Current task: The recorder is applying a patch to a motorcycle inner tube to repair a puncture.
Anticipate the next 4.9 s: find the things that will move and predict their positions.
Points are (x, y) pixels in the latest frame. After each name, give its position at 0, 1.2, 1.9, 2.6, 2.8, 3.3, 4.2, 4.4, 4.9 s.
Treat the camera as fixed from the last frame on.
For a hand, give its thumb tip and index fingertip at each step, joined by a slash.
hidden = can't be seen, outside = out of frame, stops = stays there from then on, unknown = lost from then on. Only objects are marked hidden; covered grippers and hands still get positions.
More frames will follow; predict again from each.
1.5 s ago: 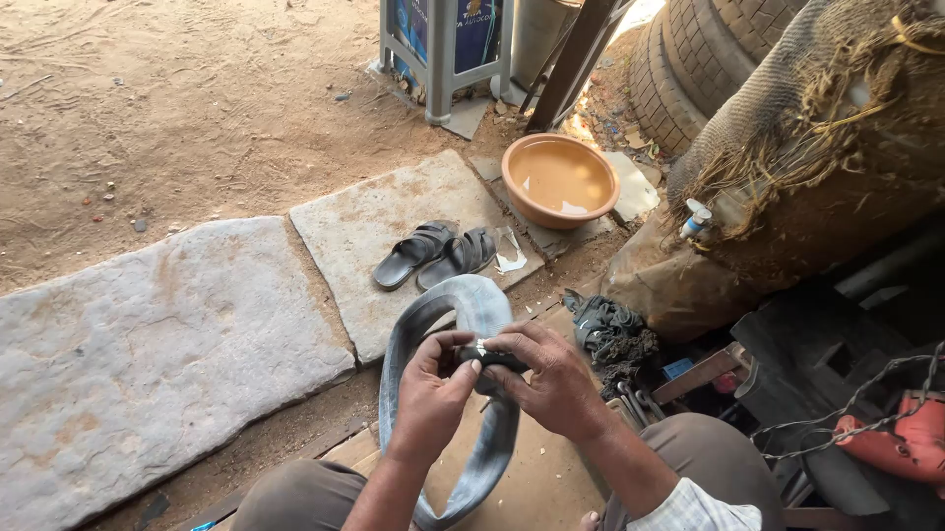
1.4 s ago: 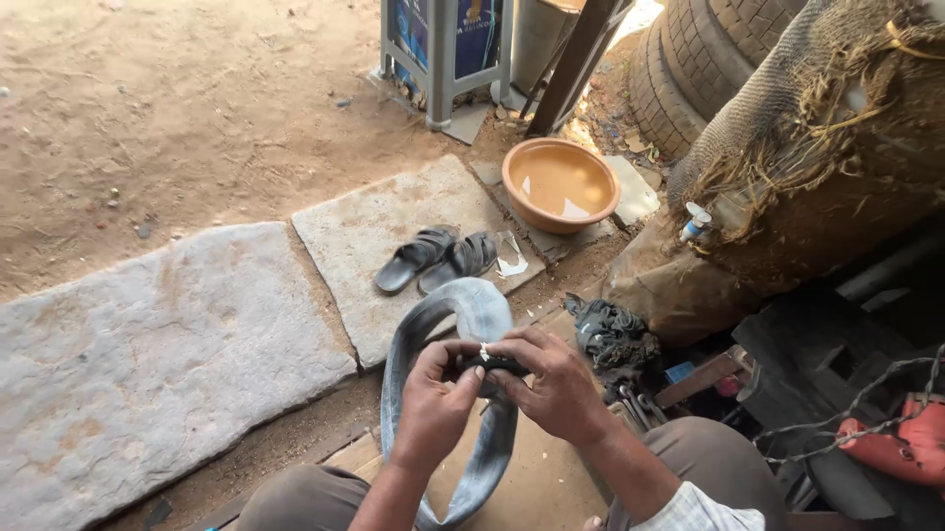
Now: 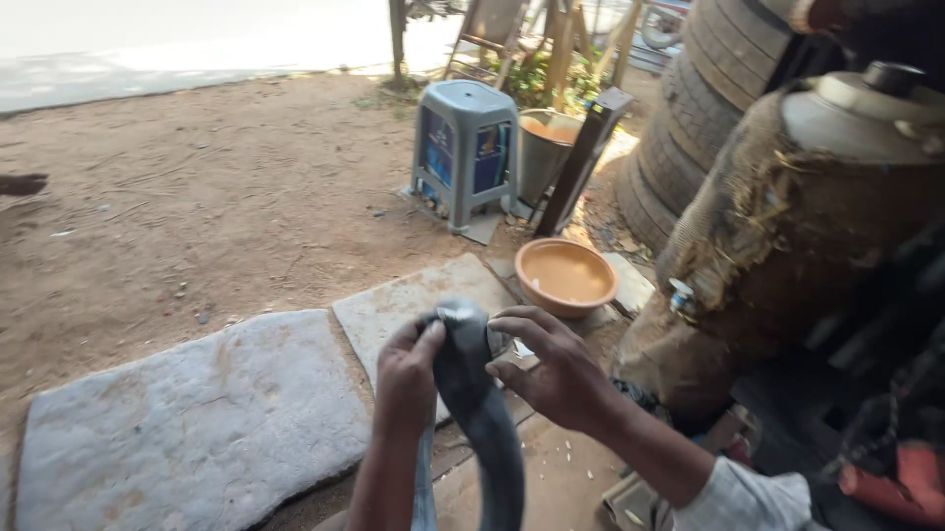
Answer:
grey-black rubber inner tube: (475, 395) (500, 400) (502, 406) (504, 411) (506, 413) (505, 419) (503, 394) (509, 388) (513, 394)
left hand: (439, 328)/(454, 313) (483, 357)/(485, 347) (479, 359)/(482, 361) (479, 362)/(477, 365) (483, 363)/(479, 366) (484, 366)/(483, 362) (466, 354)/(475, 350) (475, 366)/(481, 366) (483, 365)/(489, 350)
right hand: (491, 377)/(491, 329) (494, 363)/(491, 332) (491, 359)/(492, 350) (494, 365)/(491, 346) (495, 362)/(496, 350) (492, 369)/(497, 358) (504, 314)/(517, 362) (511, 316)/(501, 344) (516, 326)/(505, 293)

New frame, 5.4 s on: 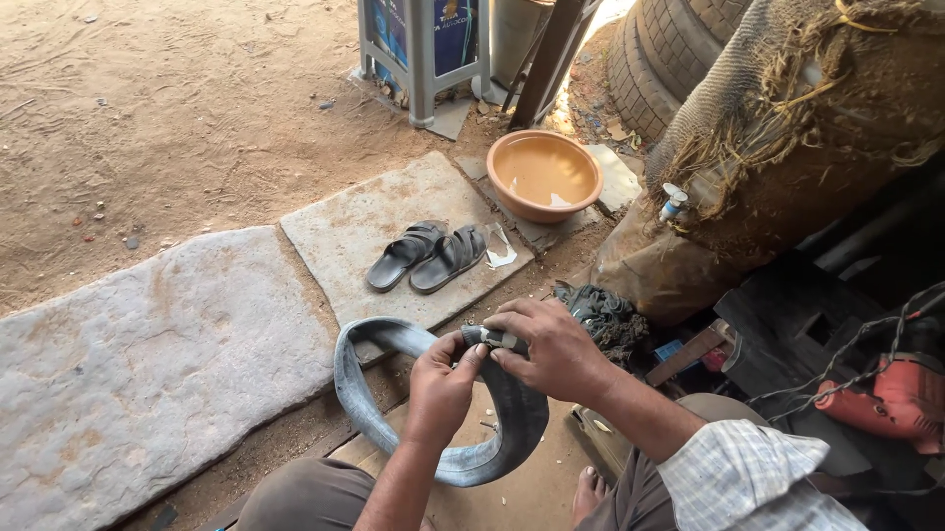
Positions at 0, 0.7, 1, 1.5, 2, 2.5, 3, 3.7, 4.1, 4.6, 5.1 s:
left hand: (481, 347)/(486, 336) (482, 350)/(460, 322) (483, 350)/(483, 338) (481, 346)/(483, 340) (468, 340)/(467, 335) (471, 339)/(471, 329) (484, 346)/(480, 333) (486, 351)/(483, 344) stops
right hand: (500, 358)/(492, 325) (498, 355)/(494, 345) (495, 351)/(492, 342) (493, 352)/(493, 340) (493, 365)/(497, 325) (496, 348)/(495, 329) (496, 345)/(495, 334) (496, 350)/(498, 344) stops

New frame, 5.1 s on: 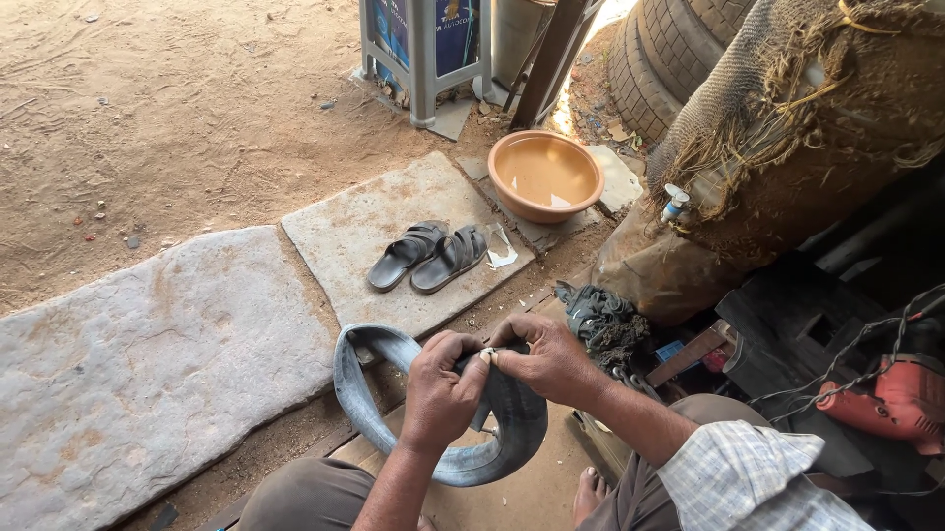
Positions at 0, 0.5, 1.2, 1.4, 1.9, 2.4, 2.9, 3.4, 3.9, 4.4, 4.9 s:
grey-black rubber inner tube: (517, 406) (511, 399) (499, 395) (493, 402) (498, 403) (501, 403) stops
left hand: (483, 359)/(480, 353) (472, 342)/(469, 336) (469, 343)/(476, 340) (476, 349)/(480, 341) (486, 353)/(479, 350) (488, 351)/(483, 350) (487, 351)/(480, 347) (491, 360)/(478, 363) (493, 366)/(484, 364) (486, 362)/(485, 354) (486, 362)/(481, 359)
right hand: (495, 356)/(493, 349) (488, 355)/(499, 338) (492, 349)/(497, 323) (491, 352)/(489, 326) (499, 352)/(496, 340) (496, 351)/(496, 341) (502, 354)/(500, 336) (503, 353)/(505, 343) (504, 347)/(510, 340) (506, 329)/(503, 320) (500, 357)/(498, 347)

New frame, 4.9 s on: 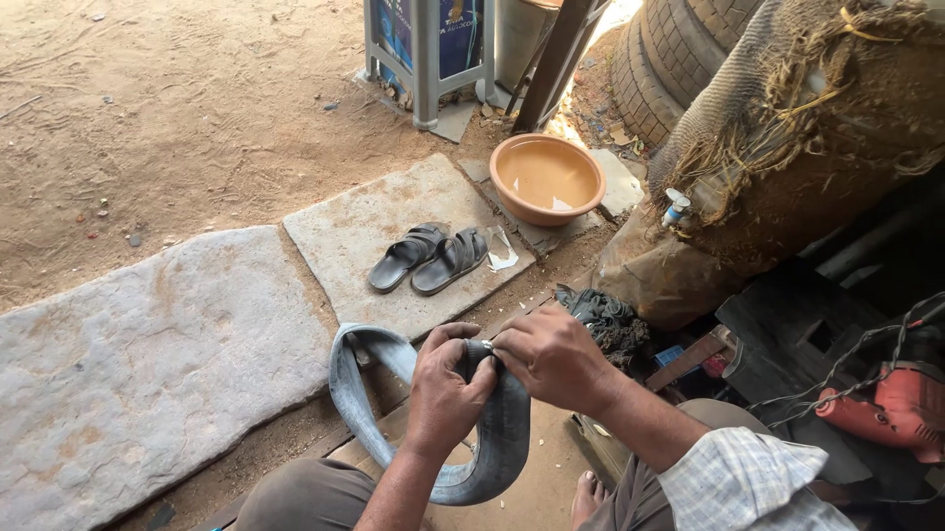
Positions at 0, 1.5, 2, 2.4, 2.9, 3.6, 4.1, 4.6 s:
grey-black rubber inner tube: (506, 409) (505, 390) (522, 382) (504, 390) (506, 399) stops
left hand: (488, 363)/(483, 360) (479, 354)/(475, 343) (491, 345)/(448, 312) (485, 355)/(487, 342) (485, 352)/(489, 341) (483, 347)/(484, 353) (486, 348)/(485, 348) (480, 353)/(476, 343)
right hand: (502, 359)/(500, 348) (516, 318)/(503, 329) (515, 321)/(502, 319) (506, 326)/(510, 317) (497, 354)/(496, 330) (498, 350)/(495, 342) (498, 354)/(493, 347) (492, 360)/(487, 353)

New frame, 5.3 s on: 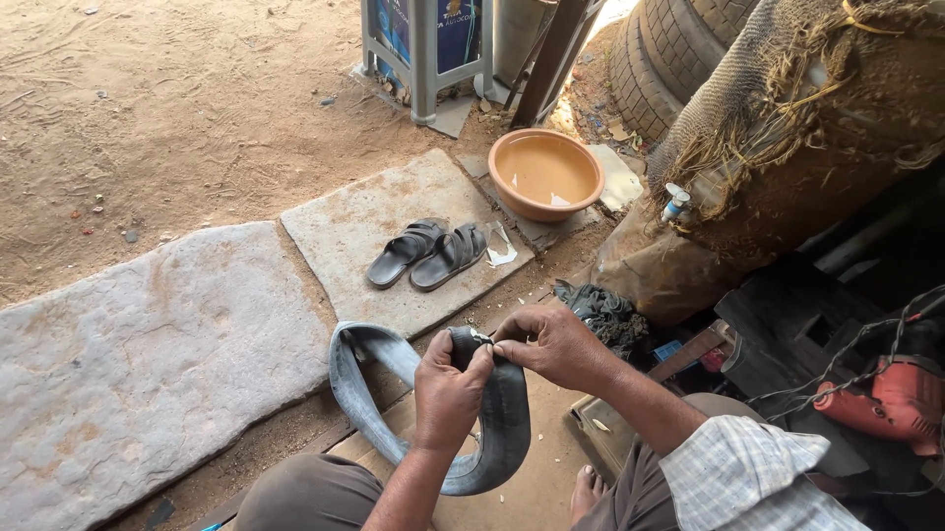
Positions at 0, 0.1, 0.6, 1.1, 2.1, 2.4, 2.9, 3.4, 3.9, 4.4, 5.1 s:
grey-black rubber inner tube: (503, 403) (504, 403) (505, 398) (522, 384) (497, 416) (463, 415) (463, 372) (487, 355) (474, 339) (466, 330) (464, 329)
left hand: (489, 348)/(481, 350) (490, 349)/(482, 351) (491, 351)/(488, 348) (507, 366)/(506, 344) (473, 358)/(478, 362) (474, 361)/(487, 359) (480, 380)/(462, 334) (475, 382)/(468, 337) (475, 360)/(482, 336) (482, 359)/(484, 345) (481, 368)/(485, 351)
right hand: (499, 349)/(501, 342) (500, 350)/(502, 341) (507, 326)/(518, 331) (518, 310)/(504, 306) (492, 380)/(482, 347) (485, 388)/(472, 336) (487, 374)/(482, 338) (491, 385)/(483, 339) (489, 362)/(483, 341) (483, 363)/(482, 344) (489, 370)/(490, 351)

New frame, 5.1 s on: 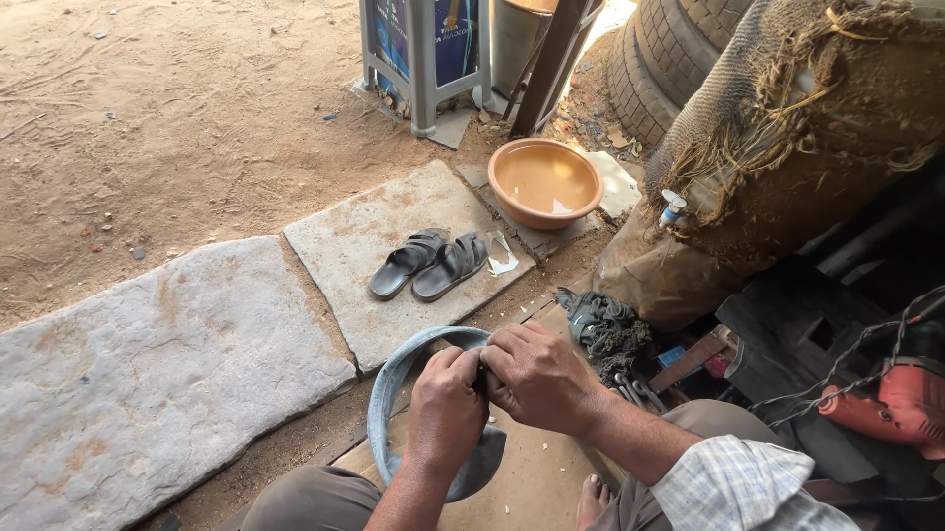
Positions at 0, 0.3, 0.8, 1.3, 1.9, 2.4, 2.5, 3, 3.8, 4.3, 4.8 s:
grey-black rubber inner tube: (464, 341) (475, 345) (475, 352) (475, 346) (476, 351) (487, 350) (480, 347) (470, 341) stops
left hand: (482, 378)/(485, 362) (483, 375)/(481, 345) (478, 378)/(471, 335) (477, 380)/(474, 337) (482, 378)/(477, 334) (480, 373)/(469, 329) (478, 370)/(467, 332) (474, 363)/(474, 345) (477, 362)/(472, 348) (475, 363)/(474, 348) (477, 368)/(478, 353)
right hand: (488, 381)/(489, 362) (500, 354)/(503, 342) (489, 377)/(483, 363) (491, 385)/(495, 370) (493, 379)/(494, 356) (509, 334)/(509, 325) (499, 349)/(497, 332) (494, 364)/(487, 345) (487, 358)/(488, 349) (488, 357)/(484, 347) (489, 365)/(485, 352)

